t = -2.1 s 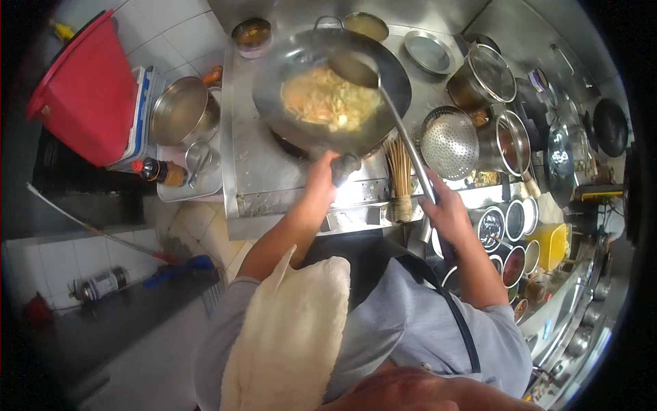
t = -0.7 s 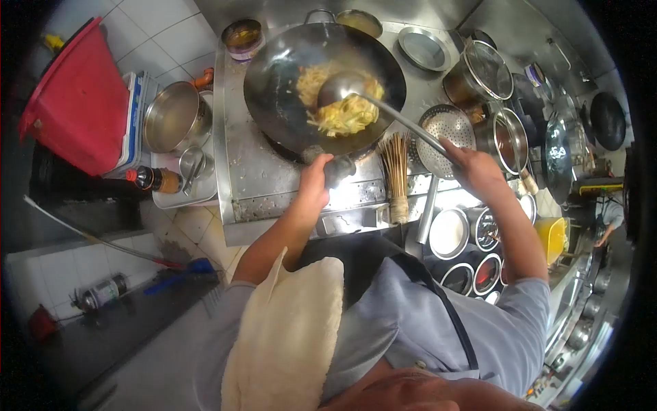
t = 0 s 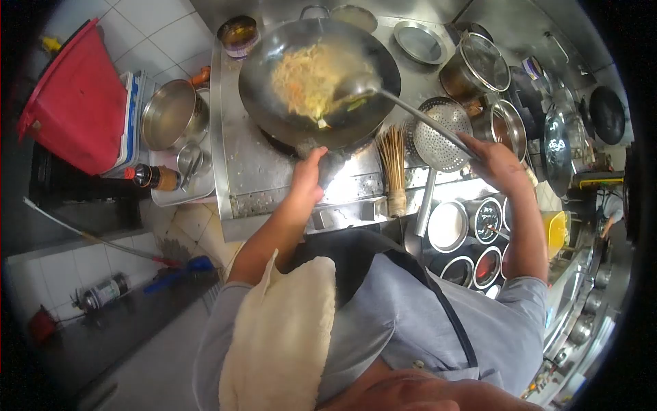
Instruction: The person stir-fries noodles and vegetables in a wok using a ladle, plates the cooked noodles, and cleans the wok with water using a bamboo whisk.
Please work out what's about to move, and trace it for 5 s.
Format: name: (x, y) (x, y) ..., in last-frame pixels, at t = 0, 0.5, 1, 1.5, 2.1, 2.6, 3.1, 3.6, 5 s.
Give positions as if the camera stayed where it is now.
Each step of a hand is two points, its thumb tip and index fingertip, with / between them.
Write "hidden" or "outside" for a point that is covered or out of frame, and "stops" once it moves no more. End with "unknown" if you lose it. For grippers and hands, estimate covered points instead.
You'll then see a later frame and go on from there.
long-handled metal ladle: (421, 116) (402, 145) (387, 132) (375, 123) (373, 127) (389, 117) (404, 135) (422, 158) (442, 141)
dark gray cloth: (331, 162) (330, 172) (314, 199) (324, 169) (327, 175) (316, 200) (338, 163) (334, 167) (339, 180)
noodles with vegetables: (316, 81) (313, 83) (317, 85) (313, 94) (315, 90) (315, 90) (314, 92) (319, 95) (324, 108)
left hand: (322, 149)/(327, 151) (324, 153)/(333, 157) (309, 191)/(319, 190) (305, 151)/(318, 149) (310, 157)/(322, 154) (306, 186)/(316, 188) (317, 142)/(334, 143) (326, 152)/(331, 148) (327, 161)/(334, 159)
right hand: (475, 165)/(461, 132) (443, 202)/(435, 172) (405, 183)/(408, 156) (384, 172)/(382, 149) (390, 180)/(394, 152) (400, 175)/(407, 155) (404, 203)/(412, 187) (410, 231)/(418, 217) (443, 218)/(443, 198)

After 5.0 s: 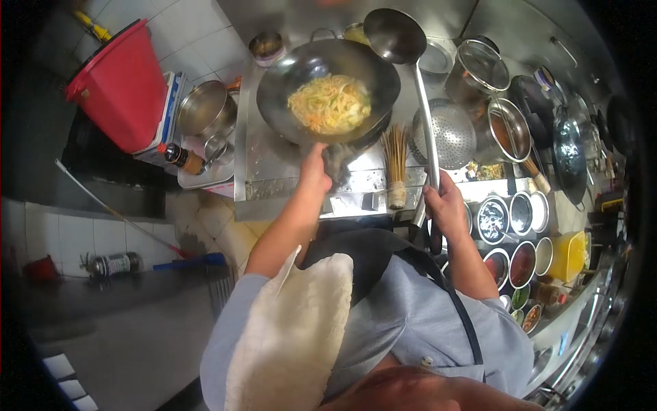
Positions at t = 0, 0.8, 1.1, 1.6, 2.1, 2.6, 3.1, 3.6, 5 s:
long-handled metal ladle: (427, 123) (409, 127) (395, 120) (306, 170) (305, 175) stops
dark gray cloth: (336, 161) (328, 166) (306, 208) (275, 220) hidden hidden hidden hidden (331, 148)
left hand: (325, 143)/(332, 143) (322, 147)/(328, 149) (297, 193)/(304, 195) (273, 216)/(276, 212) unknown
right hand: (425, 188)/(427, 171) (415, 188)/(419, 177) (399, 182)/(405, 167) (345, 199)/(338, 185) (351, 243)/(351, 238) (391, 296)/(392, 299) (380, 269)/(380, 268) (393, 283)/(395, 286) (387, 276)/(392, 275)

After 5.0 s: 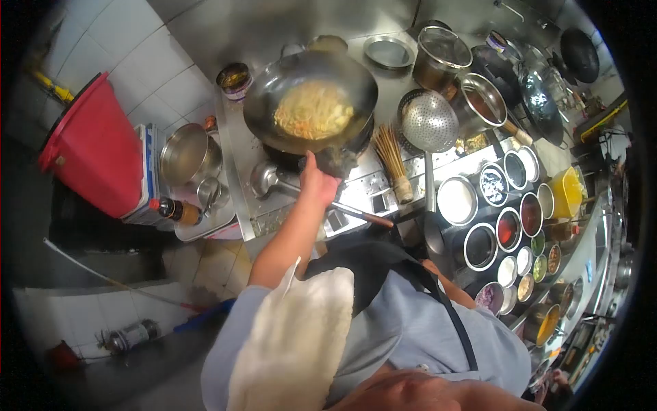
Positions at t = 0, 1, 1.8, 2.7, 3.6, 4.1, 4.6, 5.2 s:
large black wok: (310, 103) (312, 120) (311, 106) (311, 101) (318, 123) (318, 138) (312, 107) (312, 99)
dark gray cloth: (336, 161) (342, 184) (337, 161) (334, 164) (343, 184) (348, 229) (338, 166) (337, 160)
left hand: (310, 151)/(331, 148) (331, 182)/(334, 177) (322, 149)/(327, 150) (313, 151)/(326, 153) (324, 165)/(332, 161) (336, 217)/(338, 215) (326, 155)/(331, 153) (324, 144)/(328, 146)
right hand: (411, 268)/(415, 266) (421, 261)/(424, 261) (423, 261)/(425, 261) (422, 254)/(424, 255) (427, 252)/(428, 253) (427, 254)/(429, 256) (424, 251)/(425, 253) (422, 254)/(422, 256)

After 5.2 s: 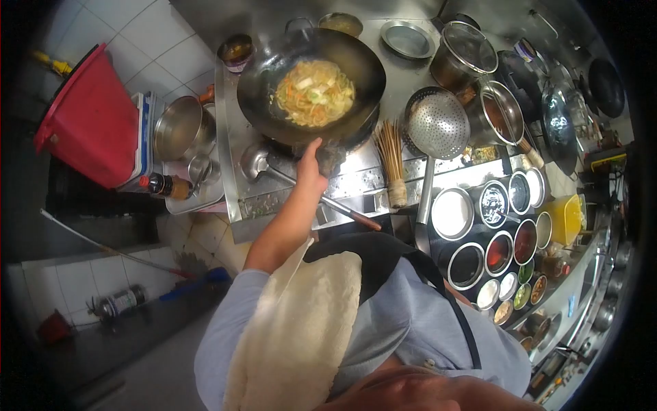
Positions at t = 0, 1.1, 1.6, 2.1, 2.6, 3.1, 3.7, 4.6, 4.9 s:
large black wok: (311, 86) (302, 92) (303, 88) (311, 104) (314, 110) (312, 90) stops
long-handled metal ladle: (293, 182) (281, 183) (359, 143) (368, 146) (361, 127) (367, 129) (358, 109) stops
dark gray cloth: (330, 156) (275, 241) (320, 161) (333, 174) (329, 196) (328, 158) (327, 157) (324, 160) (308, 197)
left hand: (318, 138)/(322, 140) (271, 239)/(275, 231) (306, 150)/(317, 149) (320, 160)/(326, 160) (322, 188)/(326, 186) (317, 148)/(323, 146) (317, 145)/(321, 147) (313, 146)/(320, 147) (298, 183)/(304, 185)
right hand: (408, 257)/(408, 258) (325, 214)/(327, 204) (398, 190)/(396, 159) (412, 184)/(396, 148) (402, 176)/(392, 142) (405, 163)/(389, 143) (386, 133)/(376, 123) (383, 137)/(373, 125) (383, 139)/(374, 126)

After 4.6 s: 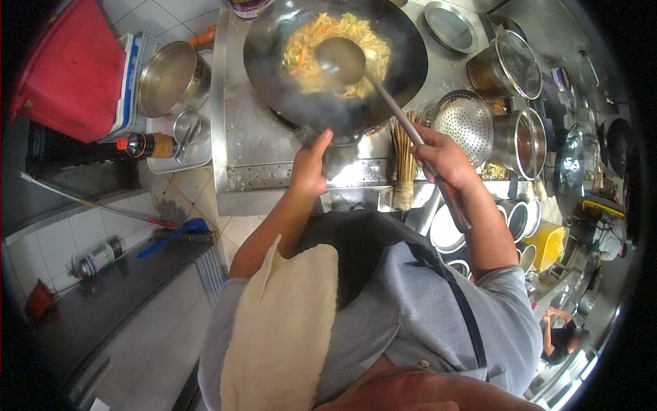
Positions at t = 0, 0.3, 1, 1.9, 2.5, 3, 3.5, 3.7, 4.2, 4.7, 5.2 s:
long-handled metal ladle: (396, 112) (396, 112) (327, 4) (404, 125) (399, 123) (360, 39) (389, 60) (397, 118) (404, 122) (402, 120) (364, 34)
dark gray cloth: (337, 152) (311, 191) (278, 210) (330, 187) (314, 194) (297, 194) (305, 183) (333, 169) (316, 185) (313, 190) (293, 193)
left hand: (328, 134)/(335, 135) (302, 175)/(307, 174) (269, 205)/(272, 199) (325, 179)/(330, 174) (305, 190)/(310, 183) (292, 191)/(294, 181) (302, 177)/(308, 170) (322, 158)/(332, 154) (307, 174)/(312, 169) (303, 181)/(308, 175) (283, 187)/(286, 181)
right hand: (416, 152)/(405, 129) (415, 154)/(406, 131) (340, 29)/(338, 27) (421, 167)/(411, 143) (412, 154)/(401, 146) (374, 52)/(377, 65) (409, 97)/(398, 71) (423, 162)/(411, 136) (422, 162)/(409, 143) (422, 154)/(410, 146) (379, 44)/(383, 58)

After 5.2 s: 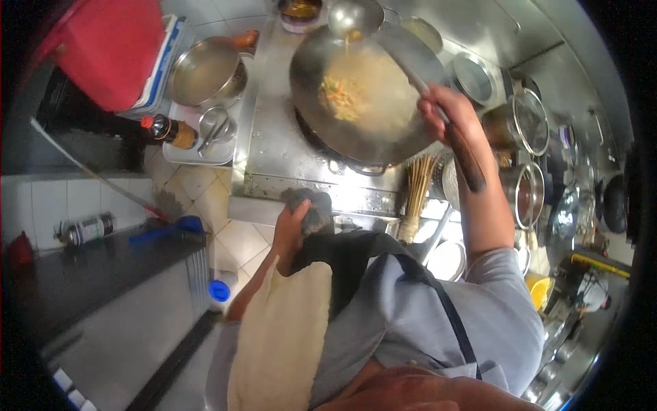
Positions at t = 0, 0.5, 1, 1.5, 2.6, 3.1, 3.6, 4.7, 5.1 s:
large black wok: (370, 92) (370, 92) (370, 92) (370, 92) (370, 92) (373, 93) (363, 125) (375, 91) (363, 111)
long-handled metal ladle: (415, 80) (396, 33) (425, 168) (430, 169) (398, 28) (434, 181) (417, 182) (434, 177) (417, 209)
dark gray cloth: (313, 210) (301, 222) (363, 193) (331, 212) (355, 185) (372, 180) (345, 239) (375, 176) (368, 207)
noodles with vegetables: (364, 88) (364, 88) (364, 88) (364, 88) (364, 88) (374, 89) (370, 92) (383, 107) (373, 100)
left hand: (306, 202)/(308, 196) (294, 214)/(297, 206) (354, 178)/(364, 179) (320, 198)/(328, 199) (338, 167)/(355, 174) (364, 166)/(371, 167) (343, 216)/(349, 219) (370, 156)/(377, 159) (361, 192)/(367, 196)
right hand: (426, 92)/(426, 104) (397, 51)/(395, 43) (441, 203)/(431, 187) (439, 196)/(432, 194) (399, 54)/(396, 48) (457, 237)/(455, 195) (428, 236)/(432, 199) (454, 230)/(454, 191) (437, 259)/(437, 219)

